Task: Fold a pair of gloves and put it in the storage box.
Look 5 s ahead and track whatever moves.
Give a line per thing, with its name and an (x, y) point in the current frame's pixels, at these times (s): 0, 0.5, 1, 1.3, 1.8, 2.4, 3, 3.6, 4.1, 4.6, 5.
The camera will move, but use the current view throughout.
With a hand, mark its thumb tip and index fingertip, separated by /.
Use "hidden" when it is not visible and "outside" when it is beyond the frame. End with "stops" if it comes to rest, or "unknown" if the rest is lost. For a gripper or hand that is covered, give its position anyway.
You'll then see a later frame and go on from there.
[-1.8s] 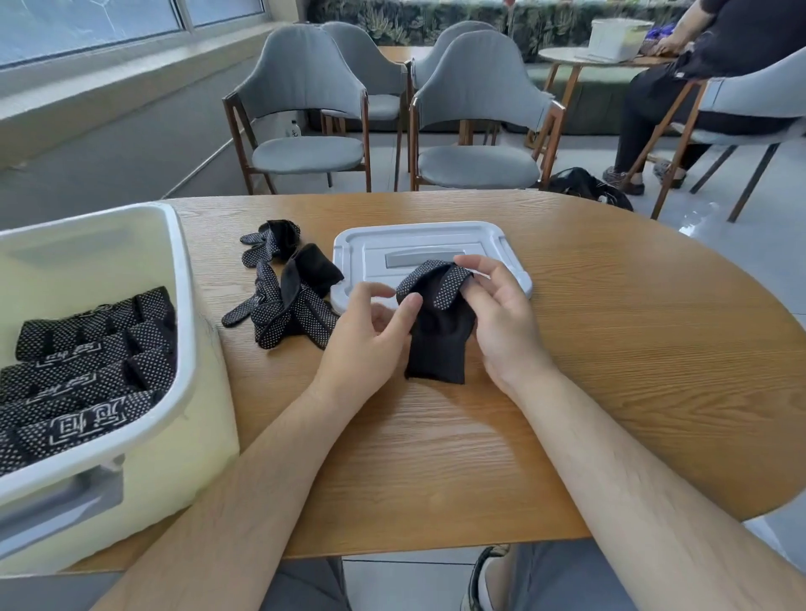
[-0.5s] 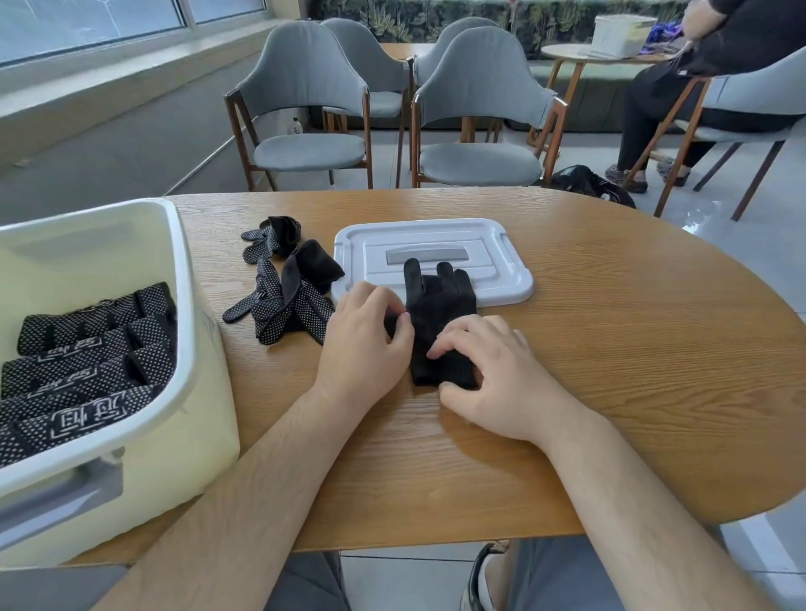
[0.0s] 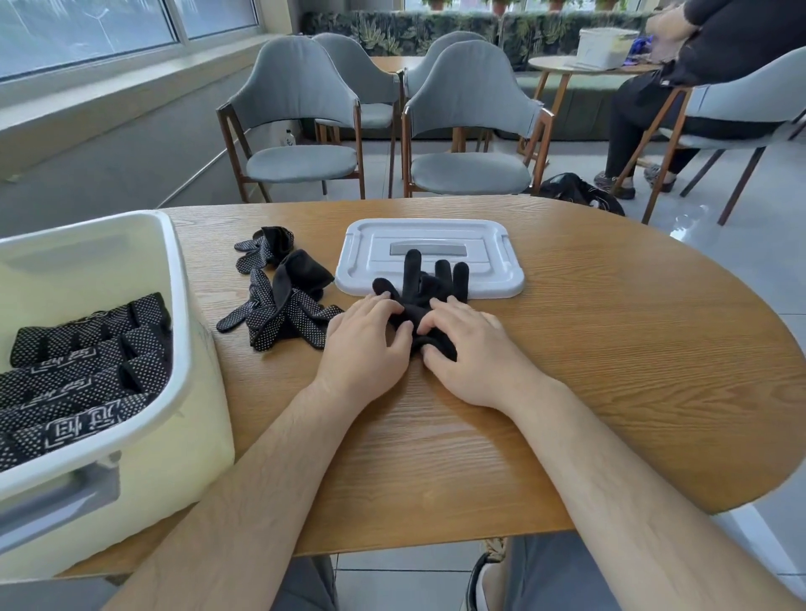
black dotted work glove: (426, 302) (428, 367) (423, 390) (423, 390) (423, 390) (423, 390) (423, 390) (423, 390) (423, 390) (423, 390) (433, 403)
black dotted work glove: (302, 296) (302, 296) (301, 282) (302, 293) (332, 272) (394, 275) (399, 290) (421, 290) (432, 222) (426, 367) (432, 392)
left hand: (406, 319)/(403, 305) (413, 332)/(417, 334) (300, 310)/(283, 286) (297, 305)/(294, 290) (321, 290)/(315, 263) (351, 277)/(359, 280) (380, 287)/(396, 275) (398, 258)/(395, 255) (401, 185)/(397, 182) (421, 428)/(413, 418) (431, 471)/(415, 450)
right hand: (424, 344)/(414, 330) (429, 430)/(420, 433) (337, 298)/(328, 289) (314, 287)/(318, 287) (347, 259)/(358, 246) (430, 214)/(422, 216) (363, 249)/(386, 216) (432, 250)/(432, 234) (451, 189)/(442, 180) (460, 418)/(453, 406) (466, 472)/(449, 439)

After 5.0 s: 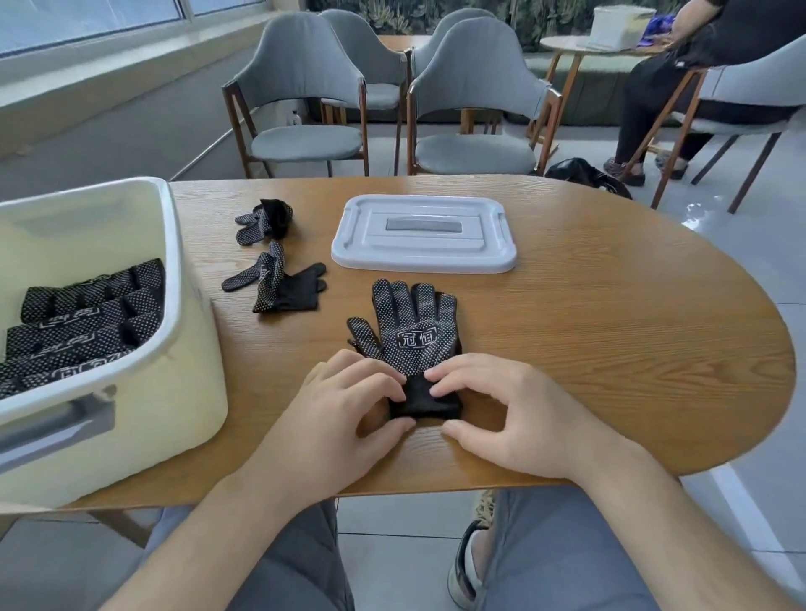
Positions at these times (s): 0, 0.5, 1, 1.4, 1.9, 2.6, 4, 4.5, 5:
black dotted work glove: (422, 365) (422, 302) (430, 269) (427, 249) (416, 296) (420, 354) stops
black dotted work glove: (416, 346) (419, 296) (429, 259) (423, 240) (415, 291) (412, 356) (415, 338) (409, 339) (419, 351)
left hand: (414, 420)/(400, 402) (412, 278)/(372, 255) (408, 193)/(390, 198) (391, 169)/(387, 158) (397, 344)/(403, 325) (355, 277)/(361, 284) (369, 327)/(379, 308) (357, 316)/(374, 306) (377, 320)/(375, 313)
right hand: (447, 423)/(432, 392) (442, 271)/(452, 248) (462, 197)/(476, 193) (440, 181)/(434, 173) (433, 348)/(427, 337) (373, 321)/(385, 318) (434, 378)/(421, 376) (415, 371)/(412, 372) (391, 289)/(390, 282)

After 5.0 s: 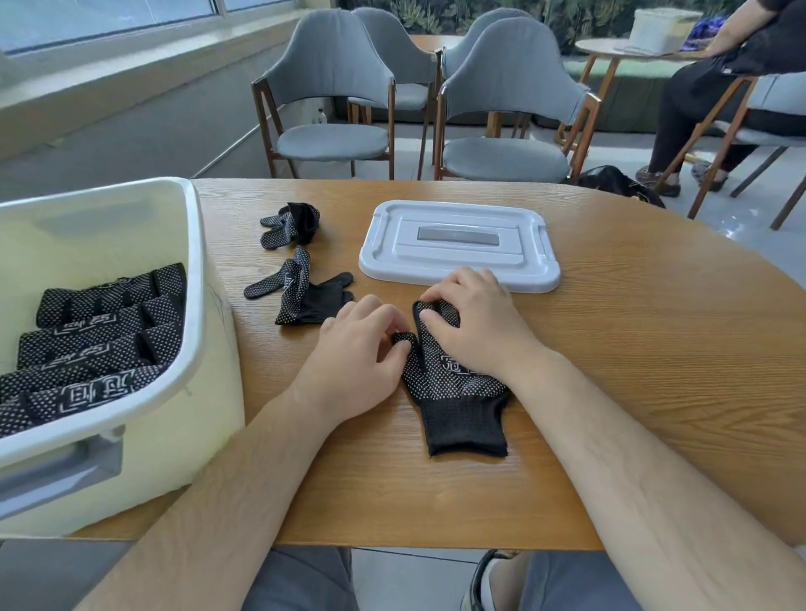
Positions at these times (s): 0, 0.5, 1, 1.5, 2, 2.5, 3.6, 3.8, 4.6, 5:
left hand: (409, 343)/(407, 334) (418, 344)/(410, 333) (446, 353)/(430, 304) (437, 344)/(431, 301) (465, 333)/(446, 284) (465, 332)/(448, 281) (491, 352)/(471, 300) (485, 367)/(477, 350) (488, 443)/(491, 421) (489, 439)/(492, 417)
right hand: (424, 307)/(423, 299) (416, 302)/(418, 294) (446, 292)/(449, 292) (463, 274)/(463, 287) (473, 292)/(475, 297) (456, 288)/(463, 289) (481, 303)/(491, 299) (483, 306)/(490, 302) (459, 303)/(480, 287) (404, 328)/(430, 298)

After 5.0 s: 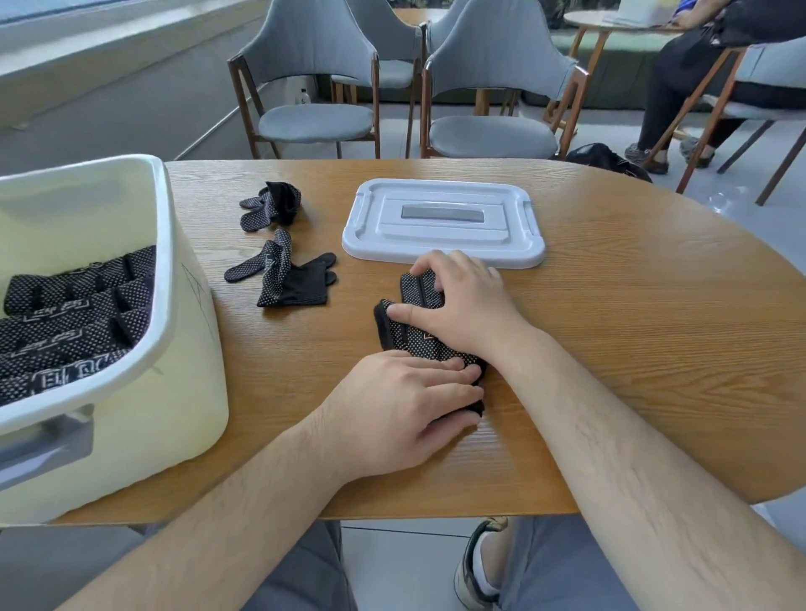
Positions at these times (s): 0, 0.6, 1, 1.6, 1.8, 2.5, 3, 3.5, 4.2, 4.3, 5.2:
black dotted work glove: (428, 346) (428, 346) (428, 346) (428, 346) (428, 346) (450, 357) (451, 354) (439, 354) (445, 368) (445, 362) (443, 379)
black dotted work glove: (426, 340) (426, 340) (426, 340) (426, 340) (426, 340) (449, 348) (450, 347) (438, 348) (445, 363) (445, 359) (442, 379)
left hand: (473, 412)/(476, 390) (476, 413)/(481, 392) (460, 370)/(462, 374) (443, 379)/(434, 351) (444, 379)/(434, 352) (439, 429)/(427, 379) (437, 390)/(421, 368) (417, 372)/(416, 346) (427, 374)/(434, 350) (426, 363)/(432, 345) (421, 371)/(425, 357)
right hand: (388, 306)/(414, 275) (403, 283)/(437, 254) (440, 287)/(468, 256) (465, 302)/(476, 296) (470, 295)/(483, 292) (457, 401)/(450, 368) (461, 379)/(457, 366) (448, 369)/(449, 366) (472, 371)/(461, 351) (468, 361)/(459, 347) (474, 390)/(467, 360)

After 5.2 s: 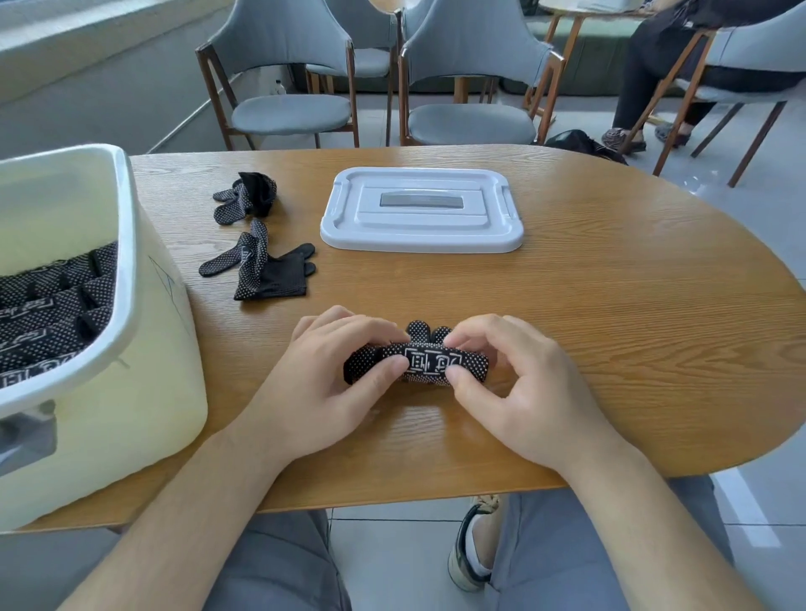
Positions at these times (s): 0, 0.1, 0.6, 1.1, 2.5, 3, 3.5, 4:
black dotted work glove: (419, 359) (420, 350) (430, 334) (412, 331) (352, 199) outside (23, 268) (45, 285)
black dotted work glove: (419, 359) (420, 350) (430, 334) (412, 331) (351, 198) outside (22, 268) (45, 284)
left hand: (402, 355)/(406, 342) (398, 334)/(407, 321) (420, 355)/(420, 315) (406, 335)/(396, 289) (321, 195)/(310, 179) outside outside/(0, 235) (4, 276)/outside
right hand: (455, 371)/(448, 343) (454, 346)/(445, 330) (462, 296)/(475, 310) (443, 310)/(449, 305) (392, 185)/(385, 180) outside (29, 232)/(48, 232) (61, 250)/(75, 250)

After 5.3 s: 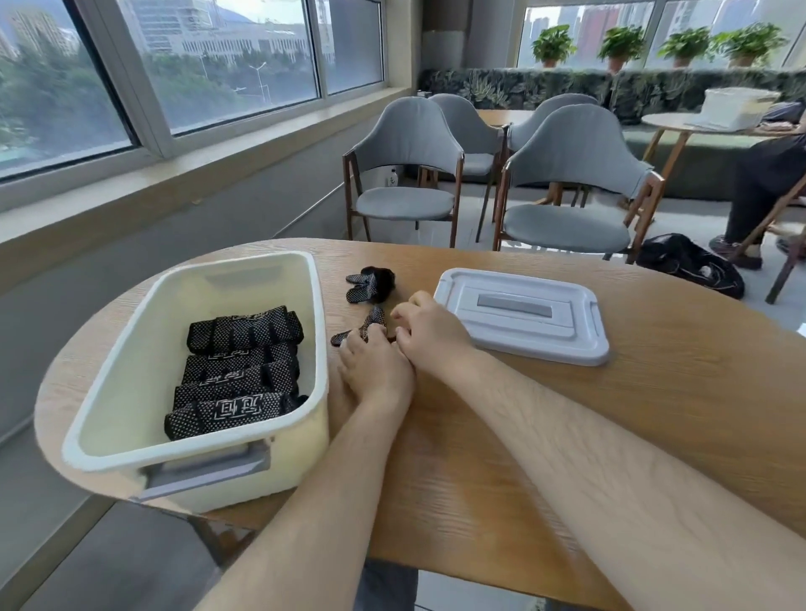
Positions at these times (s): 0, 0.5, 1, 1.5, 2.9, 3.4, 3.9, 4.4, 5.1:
black dotted work glove: (370, 328) (362, 305) (466, 324) (452, 334) (452, 334) (452, 334) (452, 334) (458, 341) (468, 342)
black dotted work glove: (371, 285) (369, 280) (496, 304) (532, 365) (537, 374) (574, 274) (540, 405) (534, 440) (534, 440)
left hand: (391, 342)/(378, 332) (387, 336)/(379, 315) (463, 316)/(462, 302) (538, 331)/(546, 325) (556, 343)/(525, 300) (567, 261)/(573, 254) (518, 458)/(524, 448) (465, 373)/(453, 357) (453, 345)/(454, 335)
right hand: (400, 327)/(395, 318) (391, 307)/(383, 291) (503, 311)/(510, 302) (560, 368)/(555, 337) (575, 339)/(567, 342) (610, 281)/(602, 272) (581, 465)/(555, 449) (500, 372)/(485, 357) (477, 332)/(478, 332)

